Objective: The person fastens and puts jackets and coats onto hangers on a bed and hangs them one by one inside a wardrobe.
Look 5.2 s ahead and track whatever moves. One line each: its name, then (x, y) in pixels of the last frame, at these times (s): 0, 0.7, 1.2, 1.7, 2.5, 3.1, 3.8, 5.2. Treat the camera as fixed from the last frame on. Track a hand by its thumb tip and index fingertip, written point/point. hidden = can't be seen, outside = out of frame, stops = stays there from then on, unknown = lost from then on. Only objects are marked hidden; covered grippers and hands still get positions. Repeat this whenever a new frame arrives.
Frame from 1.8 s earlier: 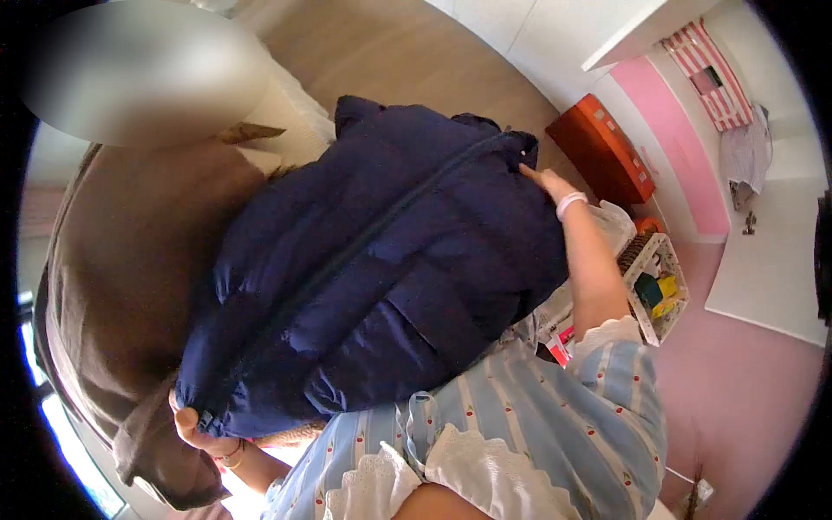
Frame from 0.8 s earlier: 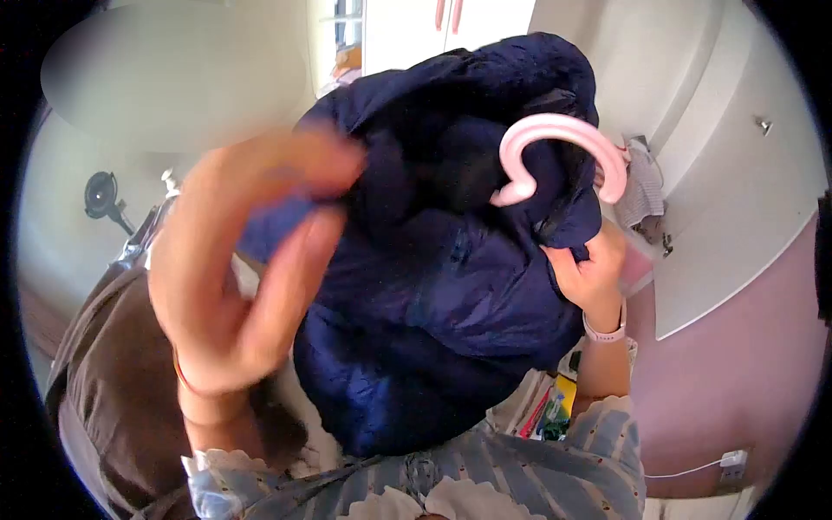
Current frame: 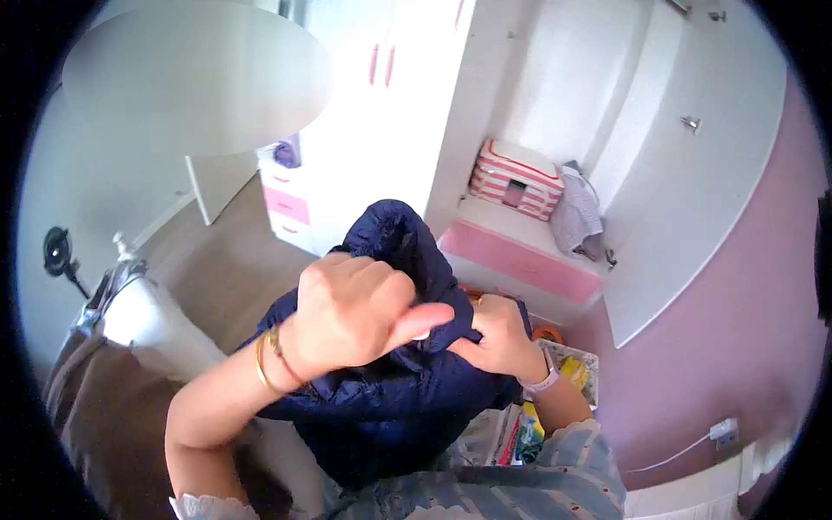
navy puffer jacket on pink hanger: (397, 383) (550, 210) (621, 164) (620, 144) (631, 70) (629, 88) (636, 73) hidden
left hand: (435, 303)/(386, 301) (592, 103)/(589, 98) (642, 29)/(641, 36) outside (413, 112)/(381, 108) (378, 136)/(366, 124) (433, 119)/(420, 95) unknown
right hand: (444, 340)/(447, 324) (588, 205)/(603, 204) (693, 150)/(695, 141) (670, 48)/(678, 55) outside/(663, 2) (653, 2)/(657, 4) (556, 194)/(562, 195) (343, 350)/(330, 347)

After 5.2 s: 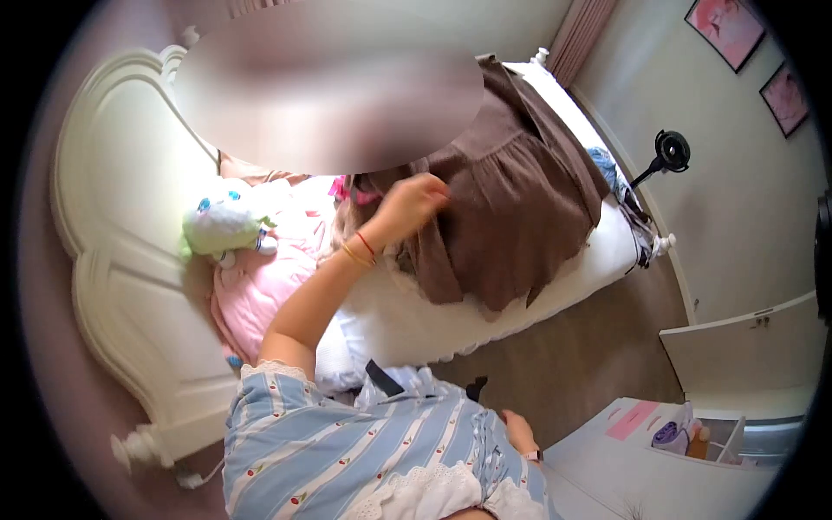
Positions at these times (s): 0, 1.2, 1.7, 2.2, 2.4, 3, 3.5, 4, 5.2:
brown wool coat on pink hanger: (507, 208) (544, 115) (543, 103) (532, 110) (526, 110) (526, 105) (526, 111) stops
left hand: (441, 203)/(443, 198) (458, 128)/(447, 120) (543, 158)/(534, 148) (490, 120)/(492, 109) (484, 117)/(482, 110) (476, 113)/(478, 110) (476, 124)/(473, 117) (480, 117)/(476, 112) (476, 121)/(470, 119)
right hand: (496, 421)/(503, 413) (545, 141)/(544, 136) (554, 172)/(546, 165) (502, 100)/(495, 99) (488, 95)/(484, 96) (477, 108)/(477, 115) (476, 110)/(480, 118) (487, 108)/(485, 119) (480, 112)/(478, 111)

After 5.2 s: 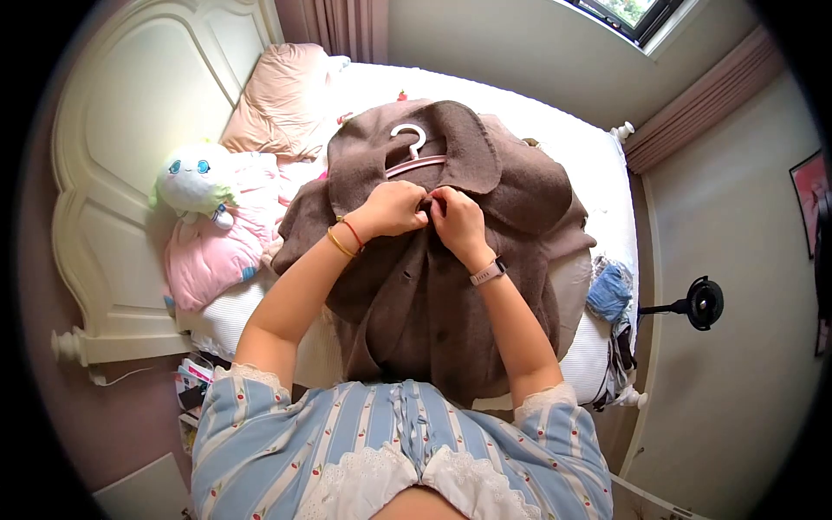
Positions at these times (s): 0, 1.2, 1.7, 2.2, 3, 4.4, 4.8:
brown wool coat on pink hanger: (429, 260) (416, 331) (170, 398) (154, 438) hidden hidden hidden
left hand: (420, 212)/(419, 205) (242, 310)/(213, 310) unknown
right hand: (435, 201)/(435, 197) (549, 327)/(625, 273) unknown

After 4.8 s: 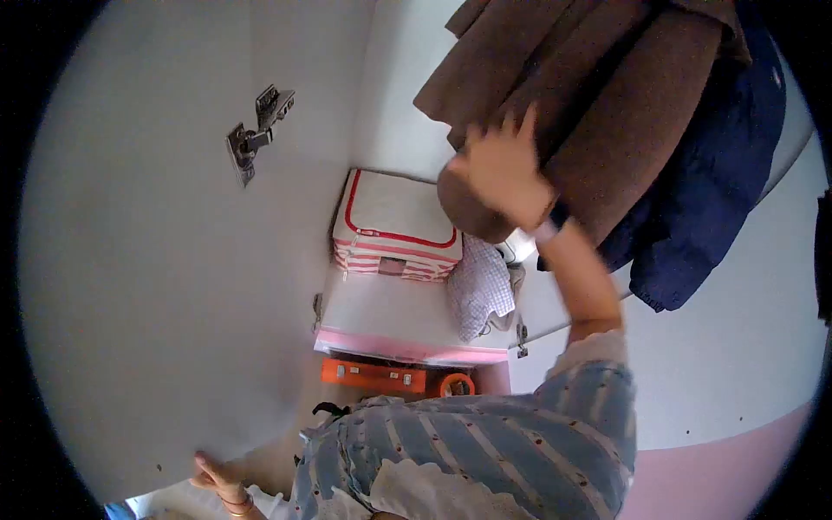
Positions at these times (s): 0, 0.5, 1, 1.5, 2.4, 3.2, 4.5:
left hand: (203, 455)/(194, 437) (229, 462)/(211, 451) outside outside unknown
right hand: (458, 164)/(482, 145) (350, 446)/(352, 434) outside outside/(206, 515) outside outside/(158, 515) unknown

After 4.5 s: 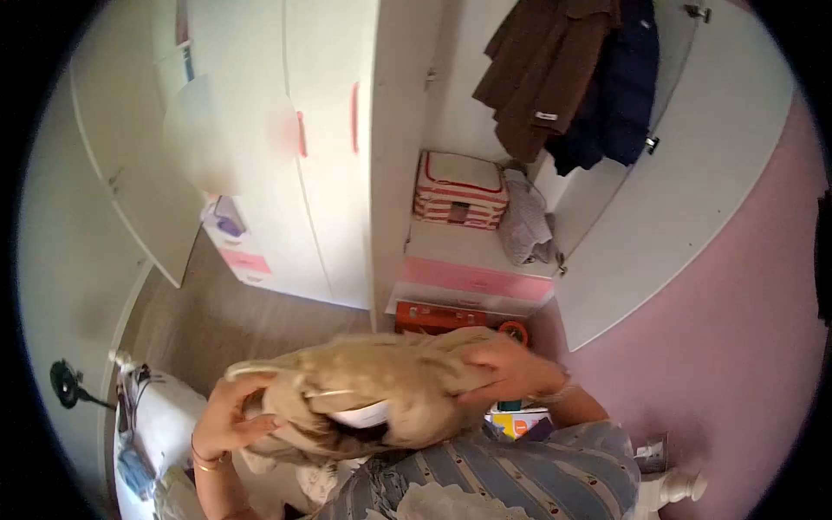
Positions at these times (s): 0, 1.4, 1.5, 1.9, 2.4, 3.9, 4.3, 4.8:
beige puffer jacket on hanger: (370, 390) (468, 55) (470, 53) (458, 43) (472, 36) hidden hidden hidden
left hand: (280, 431)/(275, 386) (332, 305)/(328, 304) (331, 315)/(323, 311) (345, 286)/(330, 287) (360, 233)/(351, 234) (320, 507)/(313, 515) outside unknown
right hand: (457, 408)/(448, 369) outside outside outside (459, 20)/(478, 7) (306, 408)/(302, 405) (270, 397)/(266, 394) (198, 479)/(190, 478)

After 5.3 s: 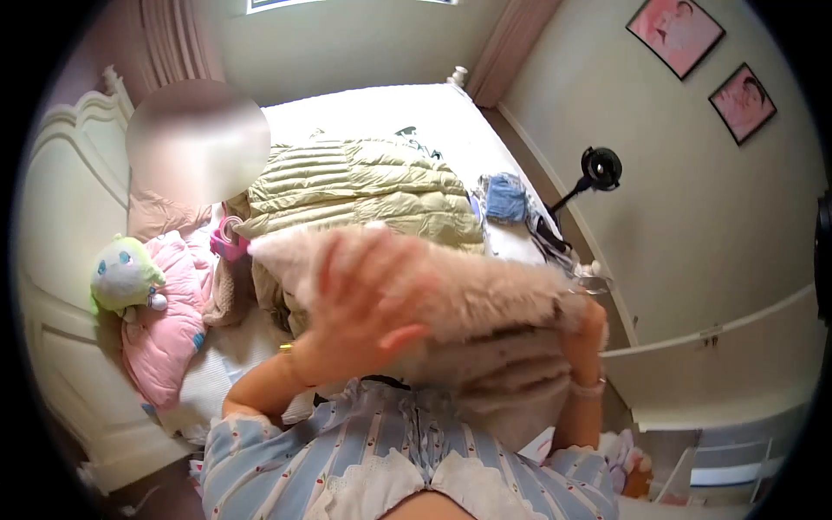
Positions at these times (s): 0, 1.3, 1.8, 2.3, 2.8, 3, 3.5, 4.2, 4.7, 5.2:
pale pink fur coat on hanger: (449, 312) (353, 222) (358, 219) (346, 223) (354, 218) (364, 213) (353, 223) (357, 218) (366, 197) (375, 196)
left hand: (412, 319)/(426, 274) (348, 233)/(346, 224) (253, 247)/(255, 234) (369, 252)/(364, 247) (338, 231)/(334, 226) (325, 238)/(324, 233) (324, 236)/(318, 235) (294, 238)/(298, 234) (326, 180)/(336, 168) (356, 167)/(360, 161)
right hand: (557, 303)/(564, 281) (437, 208)/(435, 198) (411, 196)/(406, 197) (417, 202)/(411, 174) (428, 168)/(432, 171) (410, 196)/(408, 203) (351, 236)/(348, 221) (380, 227)/(371, 219) (328, 203)/(317, 184) (375, 262)/(364, 274)

